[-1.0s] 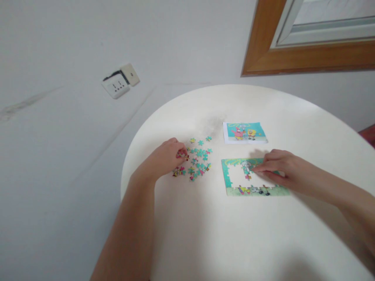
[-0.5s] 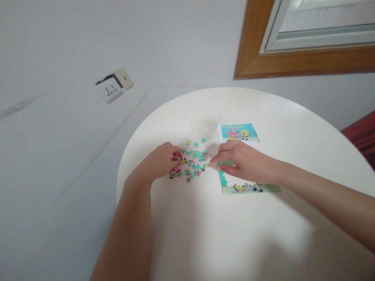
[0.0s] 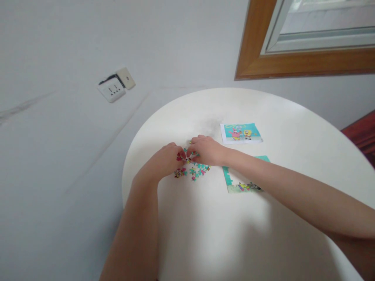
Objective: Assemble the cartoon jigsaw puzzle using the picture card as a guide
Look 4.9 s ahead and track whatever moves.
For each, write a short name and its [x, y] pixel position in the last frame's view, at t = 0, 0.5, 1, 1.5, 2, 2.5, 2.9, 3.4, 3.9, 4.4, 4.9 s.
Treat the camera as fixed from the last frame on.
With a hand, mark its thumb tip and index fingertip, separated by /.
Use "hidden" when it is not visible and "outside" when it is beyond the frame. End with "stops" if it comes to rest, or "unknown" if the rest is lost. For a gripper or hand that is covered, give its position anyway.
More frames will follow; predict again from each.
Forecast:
yellow and pink jigsaw piece: [187, 159] [191, 158] [198, 145] [252, 160] [256, 164] [254, 162] [258, 162] [260, 160] [256, 164] [252, 170] [256, 169]
left hand: [181, 160]/[183, 161] [181, 162]/[185, 164] [194, 147]/[192, 149] [245, 161]/[242, 166] [247, 165]/[247, 169] [245, 164]/[244, 167] [243, 162]/[243, 165] [243, 161]/[243, 164] [241, 165]/[245, 165] [237, 162]/[241, 162] [227, 150]/[228, 148]
right hand: [192, 160]/[188, 158] [194, 160]/[191, 159] [206, 145]/[202, 150] [258, 152]/[253, 159] [258, 157]/[255, 163] [258, 158]/[258, 167] [260, 156]/[257, 165] [262, 155]/[259, 163] [258, 160]/[257, 168] [254, 166]/[256, 172] [254, 164]/[258, 173]

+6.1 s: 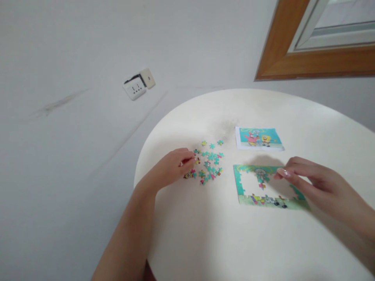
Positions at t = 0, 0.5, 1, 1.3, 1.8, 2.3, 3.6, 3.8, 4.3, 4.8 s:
teal multicolored jigsaw piece: [219, 171] [219, 171] [219, 171] [219, 171] [220, 171] [221, 170] [271, 178] [272, 179] [271, 181] [267, 181]
left hand: [194, 158]/[187, 168] [197, 164]/[187, 170] [218, 175]/[215, 171] [214, 173]/[216, 170] [213, 173]/[216, 169] [215, 170]/[216, 172] [252, 177]/[259, 180] [254, 178]/[262, 184] stops
right hand: [281, 175]/[279, 185] [281, 174]/[280, 184] [272, 179]/[261, 178] [235, 173]/[228, 172] [226, 170]/[221, 170] [227, 168]/[225, 171] [277, 181]/[276, 184] [277, 180]/[277, 186] [276, 179]/[277, 186] [273, 178]/[277, 187]

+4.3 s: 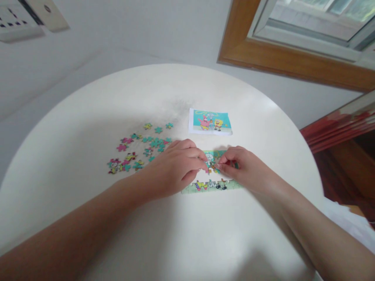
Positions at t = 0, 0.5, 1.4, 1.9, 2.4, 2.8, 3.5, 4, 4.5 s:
teal multicolored jigsaw piece: [216, 169] [213, 169] [208, 172] [170, 131] hidden hidden hidden hidden hidden
left hand: [198, 168]/[207, 172] [199, 168]/[208, 173] [208, 178]/[204, 179] [168, 131]/[168, 140] [147, 121]/[146, 125] [159, 130]/[158, 133] [129, 117]/[134, 116] [127, 131]/[127, 134] [119, 141]/[124, 144]
right hand: [220, 166]/[221, 173] [217, 166]/[221, 174] [213, 173]/[213, 179] [218, 161]/[212, 169] [224, 152]/[220, 160] [231, 142]/[226, 149] [240, 138]/[236, 142] [239, 140]/[237, 144] unknown

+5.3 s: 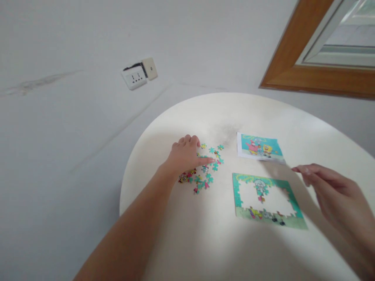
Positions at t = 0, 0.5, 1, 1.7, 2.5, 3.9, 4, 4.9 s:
left hand: [212, 160]/[198, 147] [205, 156]/[196, 149] [206, 171]/[201, 148] [195, 183]/[199, 177] [194, 180]/[193, 176] [202, 185]/[200, 180] [202, 185]/[199, 182] [196, 183]/[197, 176]
right hand: [302, 174]/[299, 176] [302, 173]/[298, 174] [302, 173]/[298, 176] [303, 174]/[298, 176] [302, 172]/[296, 174] [302, 174]/[295, 176] [303, 173]/[295, 176] [212, 189]/[208, 186]

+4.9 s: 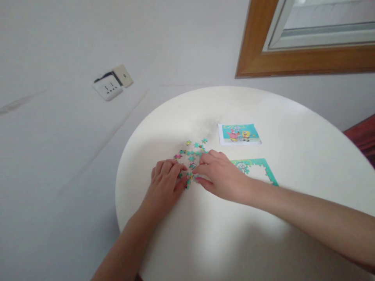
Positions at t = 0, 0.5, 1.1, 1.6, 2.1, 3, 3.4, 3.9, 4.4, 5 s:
teal and yellow jigsaw piece: [191, 176] [190, 175] [193, 172] [255, 157] [254, 157] [247, 170] [246, 171] stops
left hand: [185, 177]/[186, 171] [185, 177]/[187, 171] [187, 172]/[188, 172] [250, 155]/[246, 164] [241, 159]/[241, 165] [239, 170]/[242, 165] [240, 174]/[242, 168] stops
right hand: [199, 180]/[196, 178] [193, 175]/[192, 172] [199, 173]/[195, 174] [261, 152]/[261, 166] [260, 153]/[260, 163] [249, 169]/[261, 179] [249, 169]/[258, 179] [248, 170]/[260, 178] [256, 171]/[255, 173] [256, 172]/[253, 174]

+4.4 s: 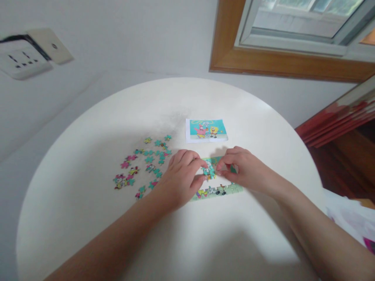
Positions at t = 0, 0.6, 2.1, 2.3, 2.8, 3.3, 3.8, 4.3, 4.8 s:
left hand: [202, 176]/[206, 169] [202, 176]/[206, 169] [197, 175]/[212, 177] [197, 172]/[211, 171] [167, 141]/[172, 136] [167, 138]/[161, 138] [155, 156]/[150, 159] [129, 175]/[130, 171] [115, 189]/[117, 184]
right hand: [220, 172]/[218, 173] [219, 172]/[217, 174] [243, 138]/[235, 131] [244, 137]/[237, 130] [248, 134]/[245, 128] [247, 135]/[244, 131] stops

